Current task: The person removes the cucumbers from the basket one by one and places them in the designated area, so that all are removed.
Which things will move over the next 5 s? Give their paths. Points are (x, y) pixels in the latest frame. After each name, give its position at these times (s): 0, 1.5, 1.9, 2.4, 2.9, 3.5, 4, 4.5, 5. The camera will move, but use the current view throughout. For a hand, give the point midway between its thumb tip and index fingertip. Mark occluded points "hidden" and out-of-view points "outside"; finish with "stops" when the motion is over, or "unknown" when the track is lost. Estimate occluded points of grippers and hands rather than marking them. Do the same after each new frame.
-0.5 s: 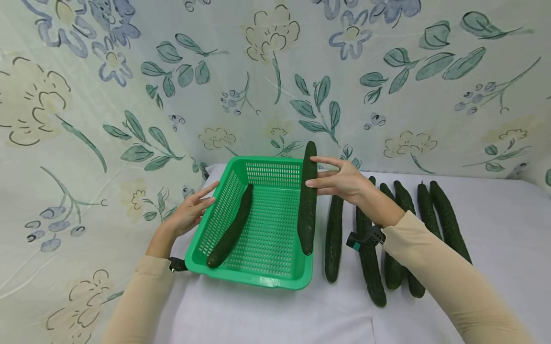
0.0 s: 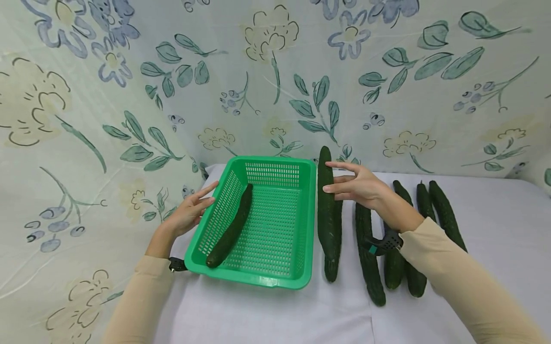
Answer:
dark green cucumber: (326, 203) (392, 221) (420, 224) (448, 231) (460, 235) (475, 238) (483, 240) stops
right hand: (332, 176) (396, 190) (423, 194) (450, 201) (461, 203) (474, 203) (480, 205) (478, 209) (473, 210)

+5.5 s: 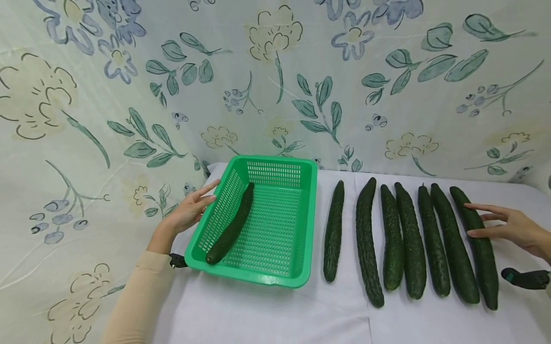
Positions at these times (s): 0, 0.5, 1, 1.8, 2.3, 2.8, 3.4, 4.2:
right hand: (474, 213) (471, 212) (475, 210) (465, 184) (423, 176) (381, 166) (331, 160) (276, 174)

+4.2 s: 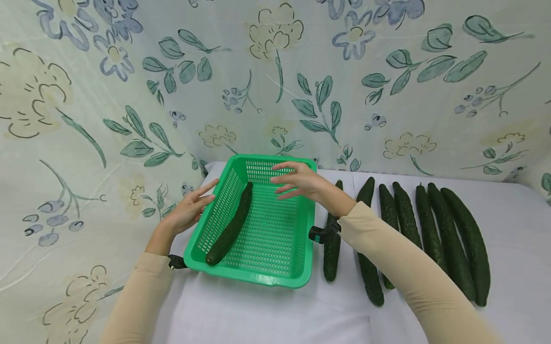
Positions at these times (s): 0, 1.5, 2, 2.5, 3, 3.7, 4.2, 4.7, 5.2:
dark green cucumber: (234, 226) (234, 226) (234, 226) (234, 227) (234, 227) (237, 219) (247, 212) (261, 208) (281, 206)
right hand: (276, 174) (243, 200) (240, 205) (240, 207) (241, 205) (244, 194) (252, 185) (266, 179) (286, 175)

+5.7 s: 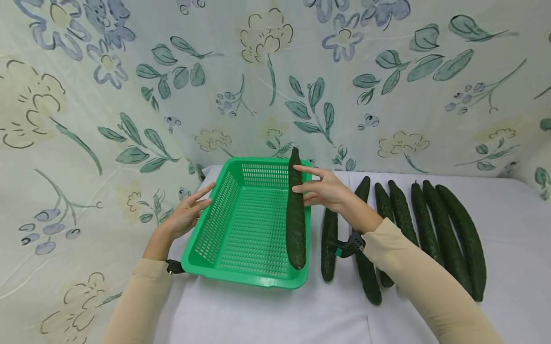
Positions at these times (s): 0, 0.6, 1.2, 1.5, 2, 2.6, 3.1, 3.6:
dark green cucumber: (295, 209) (321, 214) (342, 217) (355, 217) (381, 217) (408, 220) (438, 225) (455, 232)
right hand: (299, 177) (324, 182) (346, 185) (357, 185) (383, 183) (412, 186) (443, 190) (459, 195)

